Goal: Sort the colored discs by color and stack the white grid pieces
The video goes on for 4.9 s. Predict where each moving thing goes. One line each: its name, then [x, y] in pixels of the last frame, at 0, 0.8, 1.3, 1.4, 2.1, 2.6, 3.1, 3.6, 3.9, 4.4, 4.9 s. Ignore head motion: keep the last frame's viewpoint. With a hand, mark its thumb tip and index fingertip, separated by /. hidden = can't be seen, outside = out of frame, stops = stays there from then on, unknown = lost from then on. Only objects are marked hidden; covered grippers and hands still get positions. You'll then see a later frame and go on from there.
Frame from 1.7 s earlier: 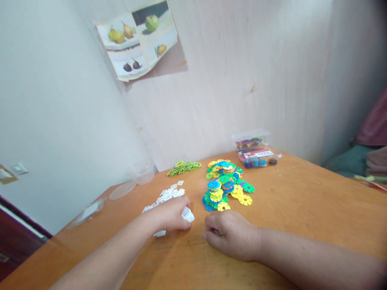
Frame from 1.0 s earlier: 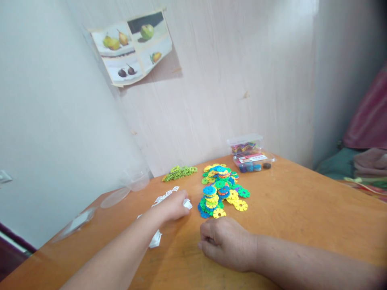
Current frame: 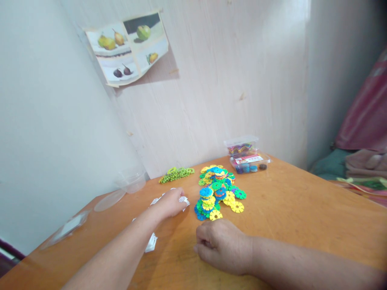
stack of white grid pieces: [151, 242] [151, 242] [147, 243] [147, 243] [171, 223] [183, 215] stops
pile of loose white grid pieces: [157, 200] [157, 200] [157, 200] [157, 200] [157, 200] [157, 200] [157, 200] [157, 200] [157, 200] [164, 202] [150, 225]
left hand: [185, 204]/[184, 199] [163, 221]/[163, 206] [144, 260]/[156, 229] [145, 258]/[156, 231] [171, 231]/[172, 220] [183, 222]/[181, 213] [185, 222]/[182, 213] [149, 217]/[150, 215] [137, 213]/[139, 210] [174, 198]/[173, 191] [158, 216]/[163, 210]
right hand: [201, 249]/[206, 252] [203, 248]/[209, 253] [203, 248]/[210, 254] [203, 249]/[210, 254] [203, 248]/[210, 253] [204, 248]/[209, 252] [203, 247]/[209, 252] [203, 248]/[210, 253] [200, 255]/[205, 260] [198, 251]/[202, 257] [197, 251]/[202, 256]

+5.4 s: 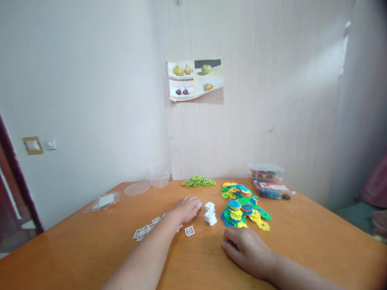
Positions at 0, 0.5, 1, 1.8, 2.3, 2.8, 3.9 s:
pile of loose white grid pieces: [151, 229] [164, 232] [168, 231] [161, 232] stops
white grid piece: [189, 231] [189, 231] [189, 231] [184, 255] stops
white grid piece: hidden hidden hidden hidden [172, 234] [179, 232] [184, 246]
left hand: [199, 206]/[202, 204] [184, 218]/[180, 229] [153, 222]/[157, 227] [153, 222]/[158, 230] [151, 222]/[153, 233] stops
right hand: [228, 244]/[230, 251] [228, 242]/[232, 249] [219, 247]/[223, 252] [182, 257]/[184, 263] [166, 241]/[172, 233] [174, 239]/[176, 230] [188, 252]/[188, 245]

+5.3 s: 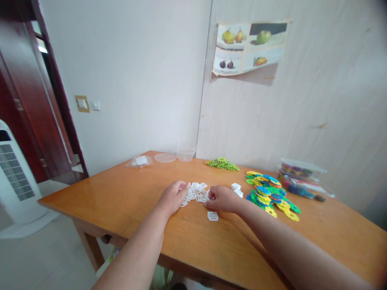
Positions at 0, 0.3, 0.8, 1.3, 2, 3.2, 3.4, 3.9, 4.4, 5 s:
white grid piece: [207, 202] [207, 202] [207, 202] [218, 201] [213, 213] stops
right hand: [207, 205]/[212, 202] [208, 206]/[210, 201] [207, 202]/[211, 199] [221, 201]/[220, 198] [217, 212]/[217, 214] [215, 216]/[215, 211] [216, 206]/[213, 200] [213, 200]/[211, 198] [214, 201]/[209, 194] [216, 204]/[213, 200]

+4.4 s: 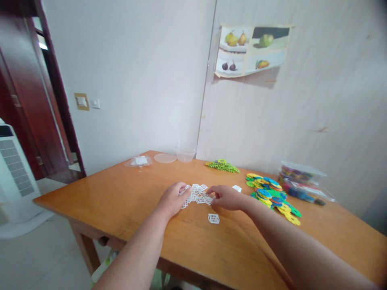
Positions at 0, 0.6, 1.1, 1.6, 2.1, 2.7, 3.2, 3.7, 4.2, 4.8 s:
white grid piece: [210, 195] [213, 200] [214, 217] [214, 218] [214, 218] [214, 218] [214, 218] hidden hidden hidden
white grid piece: hidden hidden hidden [217, 199] [216, 199] [212, 192] [201, 196] [213, 211] [213, 217] [214, 218]
left hand: [192, 190]/[189, 190] [192, 190]/[189, 190] [192, 190]/[189, 190] [192, 190]/[189, 190] [192, 191]/[189, 190] [191, 189]/[191, 190] [198, 193]/[193, 202] [184, 183]/[182, 194] [182, 185]/[179, 195] [186, 189]/[184, 196]
right hand: [215, 203]/[209, 196] [216, 206]/[214, 202] [221, 215]/[217, 211] [220, 202]/[222, 200] [219, 205]/[221, 200] [218, 194]/[216, 193] [202, 199]/[203, 196] [217, 213]/[213, 209] [217, 220]/[214, 214] [214, 207]/[212, 204]

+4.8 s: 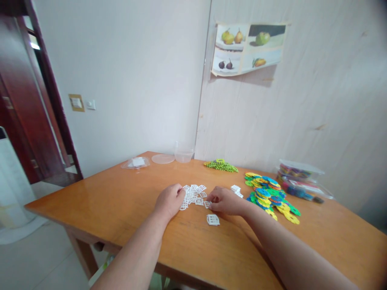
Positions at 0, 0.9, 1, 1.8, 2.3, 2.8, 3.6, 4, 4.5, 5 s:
pile of loose white grid pieces: [192, 195] [192, 195] [192, 195] [192, 195] [192, 195] [192, 195] [192, 195] [192, 195] [192, 195] [201, 190]
white grid piece: [208, 205] [213, 218] [213, 219] [213, 219] [213, 219] [213, 219] [213, 219] [213, 219] hidden hidden
white grid piece: [199, 201] [199, 201] [199, 201] [201, 201] [196, 192] [193, 192] [201, 191] [213, 208] [213, 217] [213, 218]
left hand: [183, 190]/[182, 198] [184, 191]/[182, 198] [184, 191]/[182, 198] [186, 191]/[186, 195] [192, 189]/[190, 193] [196, 191]/[190, 193] [184, 182]/[184, 190] [181, 183]/[181, 192] [182, 182]/[181, 192] [200, 188]/[194, 182]
right hand: [213, 208]/[210, 205] [216, 220]/[214, 213] [214, 214]/[212, 209] [207, 206]/[205, 201] [201, 193]/[200, 189] [197, 190]/[196, 186] [202, 195]/[199, 188] [218, 213]/[213, 207] [219, 222]/[213, 216] [218, 202]/[214, 203]

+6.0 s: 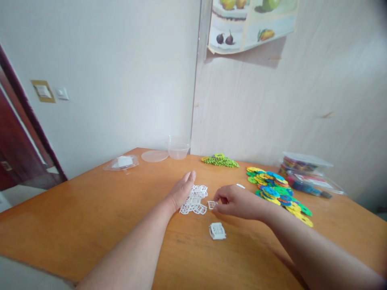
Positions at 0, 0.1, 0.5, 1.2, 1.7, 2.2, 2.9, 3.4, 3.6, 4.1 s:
white grid piece: [212, 205] [216, 212] [217, 229] [217, 231] [217, 231] hidden hidden hidden hidden hidden
white grid piece: hidden hidden hidden [199, 200] [204, 201] [216, 224] [218, 230] stops
right hand: [219, 208]/[218, 208] [222, 214]/[222, 214] [226, 234]/[225, 226] [199, 207]/[202, 199] [203, 204]/[203, 199] [223, 229]/[218, 222] [204, 211]/[204, 202] [200, 204]/[207, 200] [201, 207]/[207, 204] [205, 209]/[208, 202]

